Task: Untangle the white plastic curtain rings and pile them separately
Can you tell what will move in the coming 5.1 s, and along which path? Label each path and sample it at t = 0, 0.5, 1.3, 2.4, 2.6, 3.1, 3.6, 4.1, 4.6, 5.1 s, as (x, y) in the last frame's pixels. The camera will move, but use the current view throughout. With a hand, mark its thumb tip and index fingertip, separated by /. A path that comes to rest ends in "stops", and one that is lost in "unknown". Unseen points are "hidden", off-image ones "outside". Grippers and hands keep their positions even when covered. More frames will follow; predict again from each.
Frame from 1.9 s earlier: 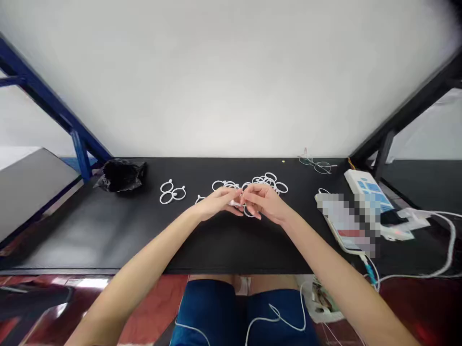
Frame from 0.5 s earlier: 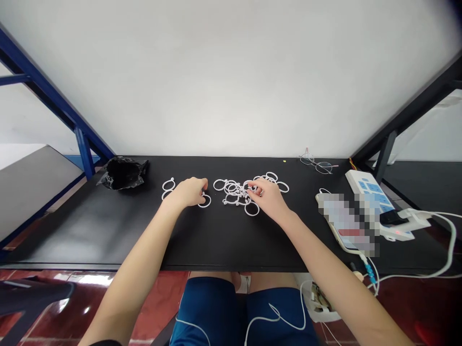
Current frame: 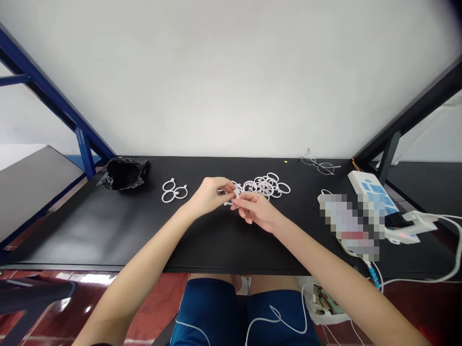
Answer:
bunch of white curtain rings: (239, 196) (250, 180) (252, 194) (247, 200) (252, 208) (250, 183) (257, 188) (241, 198) hidden hidden
white curtain ring: (180, 192) (188, 191) (197, 189) (241, 200) (244, 208) hidden hidden hidden hidden hidden
white curtain ring: (168, 196) (176, 197) (184, 199) (185, 198) (185, 198) (189, 200) (192, 202) (238, 198) hidden hidden
left hand: (235, 195)/(234, 197) (214, 182)/(209, 183) (200, 185)/(197, 188) (238, 198)/(232, 209) (238, 206)/(227, 218) (221, 178)/(222, 174) (195, 203)/(190, 208) (239, 198)/(235, 205) (229, 188)/(230, 190) (224, 188)/(224, 188)
right hand: (234, 200)/(234, 204) (245, 188)/(243, 188) (246, 194)/(243, 192) (245, 203)/(246, 215) (255, 213)/(253, 229) (246, 186)/(247, 195) (250, 188)/(250, 187) (241, 203)/(245, 207) (248, 191)/(249, 178) (243, 188)/(240, 181)

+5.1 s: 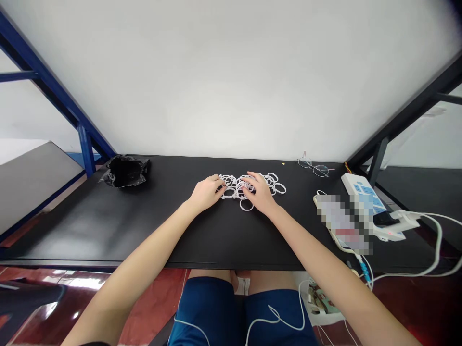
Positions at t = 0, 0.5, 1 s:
right hand: (244, 187)/(240, 180) (253, 182)/(252, 181) (248, 185)/(250, 184)

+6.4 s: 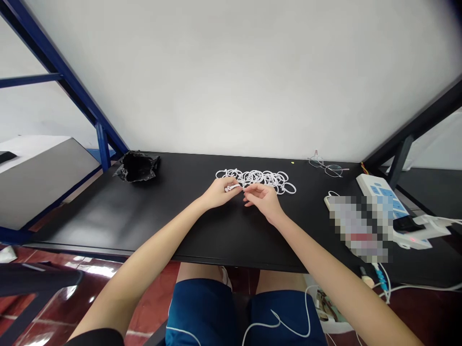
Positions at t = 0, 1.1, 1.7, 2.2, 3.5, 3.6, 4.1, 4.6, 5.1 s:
white curtain ring: (232, 187) (235, 195) (238, 201) (247, 195) (239, 211) (242, 212) (227, 175) (202, 176) (199, 178)
left hand: (242, 188)/(238, 192) (237, 195)/(234, 197) (236, 198)/(229, 202) (249, 192)/(248, 185) (244, 223)/(255, 201) (249, 229)/(255, 200) (228, 176)/(226, 177) (205, 176)/(199, 176) (203, 176)/(196, 175)
right hand: (244, 192)/(246, 191) (238, 206)/(243, 204) (248, 190)/(256, 203) (245, 187)/(254, 201) (242, 203)/(243, 219) (243, 202)/(242, 217) (241, 193)/(238, 207) (239, 196)/(235, 208) (238, 198)/(234, 208)

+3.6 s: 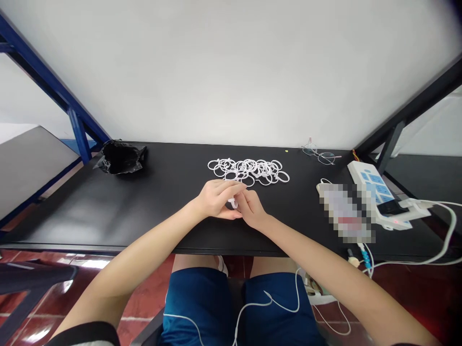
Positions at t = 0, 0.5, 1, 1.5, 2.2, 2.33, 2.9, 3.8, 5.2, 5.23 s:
white curtain ring: (233, 202) (218, 163) (192, 165) (190, 167) (185, 170) stops
white curtain ring: hidden hidden hidden hidden hidden hidden (215, 169) (232, 178) (234, 182) (233, 183)
left hand: (241, 219)/(248, 189) (220, 166)/(218, 167) (196, 167)/(190, 166) (195, 167)/(187, 165) (217, 170)/(217, 168) (217, 169)/(216, 166) (218, 169)/(215, 172) (233, 176)/(231, 178) (240, 193)/(241, 181) (240, 193)/(241, 181)
right hand: (236, 191)/(236, 207) (234, 183)/(231, 197) (232, 185)/(228, 198) (230, 187)/(227, 198) (229, 189)/(226, 198) (229, 190)/(226, 198) (229, 189)/(227, 197) (236, 182)/(235, 174) (235, 183)/(236, 182) (235, 183)/(236, 182)

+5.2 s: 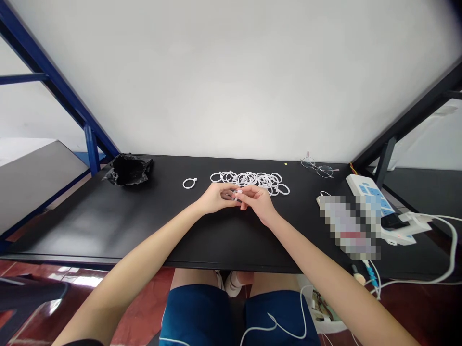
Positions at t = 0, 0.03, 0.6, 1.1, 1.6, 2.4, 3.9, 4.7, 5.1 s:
white curtain ring: (235, 195) (235, 195) (204, 168) (178, 178) (174, 183) stops
white curtain ring: hidden hidden (232, 189) (232, 189) (232, 189) (237, 192) (234, 200) (201, 198) (190, 198)
left hand: (241, 205)/(243, 193) (241, 206)/(243, 193) (212, 172)/(207, 166) (182, 180)/(174, 178) (233, 195)/(232, 186) (234, 202)/(232, 197) (229, 195)/(228, 189) (193, 200)/(200, 191) (182, 201)/(191, 192)
right hand: (237, 195)/(238, 194) (237, 195)/(238, 194) (251, 180)/(248, 182) (246, 185)/(244, 186) (245, 185)/(242, 187) (236, 195)/(236, 187) (232, 209)/(230, 194) (244, 197)/(239, 192) (245, 196)/(240, 195)

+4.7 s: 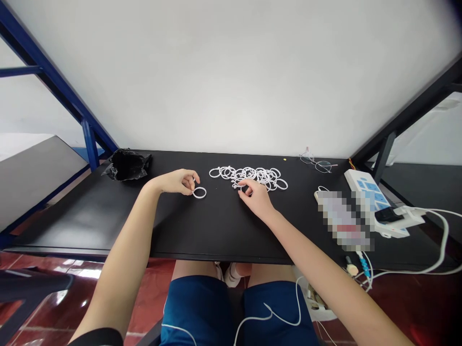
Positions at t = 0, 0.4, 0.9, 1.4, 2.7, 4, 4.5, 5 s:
white curtain ring: (199, 192) (188, 192) stops
left hand: (191, 195)/(198, 186) (181, 195)/(189, 186) (210, 169)/(208, 163) (234, 189)/(239, 178) (234, 189)/(241, 188) (236, 197)/(236, 185) stops
right hand: (242, 192)/(237, 186) (242, 190)/(238, 189) (238, 185)/(239, 188) (232, 193)/(230, 192) (237, 191)/(233, 191) (235, 188)/(234, 186) (234, 190)/(235, 190) (233, 192)/(235, 190)

